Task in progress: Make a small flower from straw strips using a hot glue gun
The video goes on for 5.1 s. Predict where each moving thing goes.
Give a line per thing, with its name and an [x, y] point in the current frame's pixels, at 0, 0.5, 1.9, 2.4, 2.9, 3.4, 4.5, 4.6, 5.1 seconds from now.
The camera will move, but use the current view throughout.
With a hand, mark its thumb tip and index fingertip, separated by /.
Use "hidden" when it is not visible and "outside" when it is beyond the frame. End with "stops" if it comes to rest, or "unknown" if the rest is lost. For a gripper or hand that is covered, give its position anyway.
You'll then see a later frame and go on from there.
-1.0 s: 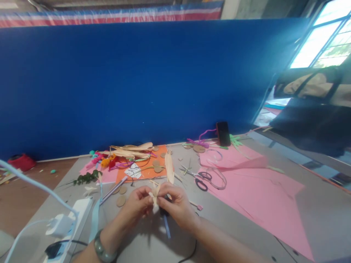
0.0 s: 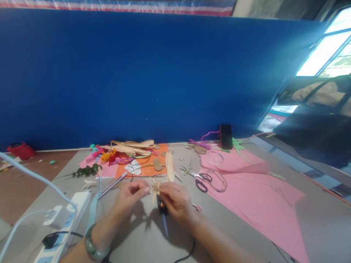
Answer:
small straw flower: [155, 190] [156, 189] [151, 193] [150, 194] [157, 170] [146, 164] [149, 171] stops
left hand: [150, 188]/[146, 195] [152, 187]/[147, 195] [147, 184]/[148, 187] [148, 183]/[148, 189] [159, 177]/[159, 174] [150, 169]/[151, 170] [148, 173]/[150, 170] [148, 173]/[150, 171] [147, 174]/[148, 176]
right hand: [162, 193]/[158, 195] [162, 192]/[159, 196] [157, 197]/[153, 200] [157, 196]/[153, 200] [159, 173]/[157, 175] [150, 169]/[148, 170] [151, 166]/[153, 171] [151, 166]/[153, 171] [151, 167]/[156, 171]

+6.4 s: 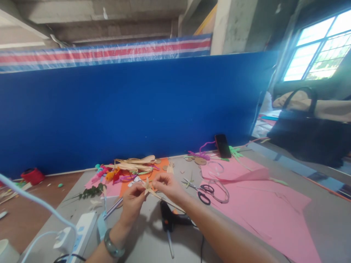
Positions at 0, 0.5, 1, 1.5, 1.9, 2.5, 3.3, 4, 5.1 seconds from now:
left hand: [149, 189]/[146, 193] [150, 191]/[145, 192] [151, 191]/[145, 194] [153, 195]/[147, 197] [153, 194]/[147, 194] [149, 188]/[143, 192] [149, 189]/[144, 193] [150, 188]/[144, 191] [150, 186]/[144, 191]
right hand: [150, 183]/[154, 187] [150, 184]/[153, 189] [148, 187]/[154, 192] [152, 190]/[153, 194] [152, 188]/[154, 193] [148, 190]/[149, 189] [147, 188]/[148, 191] [158, 182]/[153, 183] [161, 179]/[155, 169]

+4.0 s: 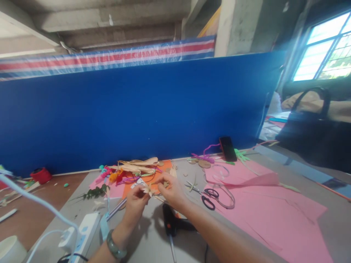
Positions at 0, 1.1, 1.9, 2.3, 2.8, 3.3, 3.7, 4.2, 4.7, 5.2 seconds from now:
left hand: [152, 190]/[147, 193] [152, 188]/[147, 194] [150, 190]/[148, 193] [150, 188]/[151, 186] [148, 184]/[150, 188] stops
right hand: [161, 184]/[156, 185] [164, 182]/[157, 172] [149, 193]/[148, 190] [154, 185]/[152, 186] [154, 187]/[151, 186] [155, 185]/[153, 185] [155, 185]/[152, 185] [154, 187]/[151, 186] [153, 190]/[152, 190] [154, 188]/[154, 192]

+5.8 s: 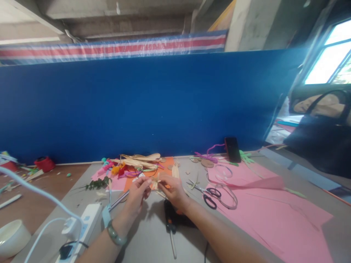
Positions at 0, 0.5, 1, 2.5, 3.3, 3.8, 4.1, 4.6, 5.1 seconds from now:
small straw flower: [155, 182] [156, 182] [161, 177] [159, 180] stops
left hand: [151, 179]/[150, 182] [151, 180]/[150, 183] [146, 184]/[145, 187] [155, 182]/[155, 189] [151, 179]/[152, 185] [153, 182]/[153, 189] [153, 181]/[152, 186] [152, 179]/[153, 180] [154, 182]/[154, 187]
right hand: [158, 182]/[157, 186] [159, 182]/[158, 184] [163, 178]/[162, 178] [162, 180]/[160, 181] [158, 184]/[155, 187] [158, 182]/[159, 186] stops

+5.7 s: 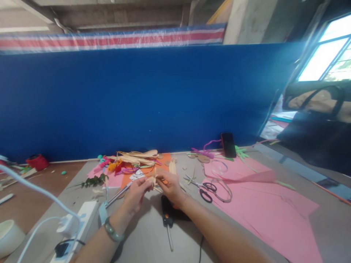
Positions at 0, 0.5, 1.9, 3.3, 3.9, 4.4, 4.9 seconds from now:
left hand: [153, 180]/[151, 187] [153, 181]/[154, 185] [153, 181]/[149, 178] [153, 185]/[154, 182] [151, 183]/[151, 184] stops
right hand: [156, 178]/[155, 182] [156, 178]/[155, 181] [154, 177]/[153, 179] [154, 176]/[158, 180] [157, 171]/[156, 179] [156, 172]/[156, 177] [154, 177]/[157, 180]

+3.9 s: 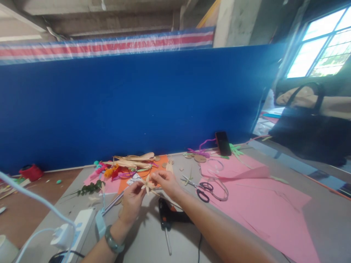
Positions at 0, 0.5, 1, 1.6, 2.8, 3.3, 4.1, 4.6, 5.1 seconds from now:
small straw flower: [147, 185] [145, 183] [147, 184] [143, 181] [140, 185] [143, 185] [145, 184] [148, 180] [150, 184]
left hand: [147, 186]/[147, 187] [147, 184]/[145, 186] [147, 186]/[147, 187] [146, 183]/[144, 184] [146, 186]/[143, 189] [148, 185]/[147, 185] [147, 185]/[150, 188] [138, 183]/[142, 183] [148, 186]/[149, 190]
right hand: [152, 174]/[151, 182] [151, 175]/[152, 179] [149, 180]/[152, 183] [155, 169]/[155, 177] [145, 188]/[144, 185] [144, 187]/[148, 190] [146, 185]/[149, 189] [151, 182]/[151, 185] [150, 183]/[148, 184]

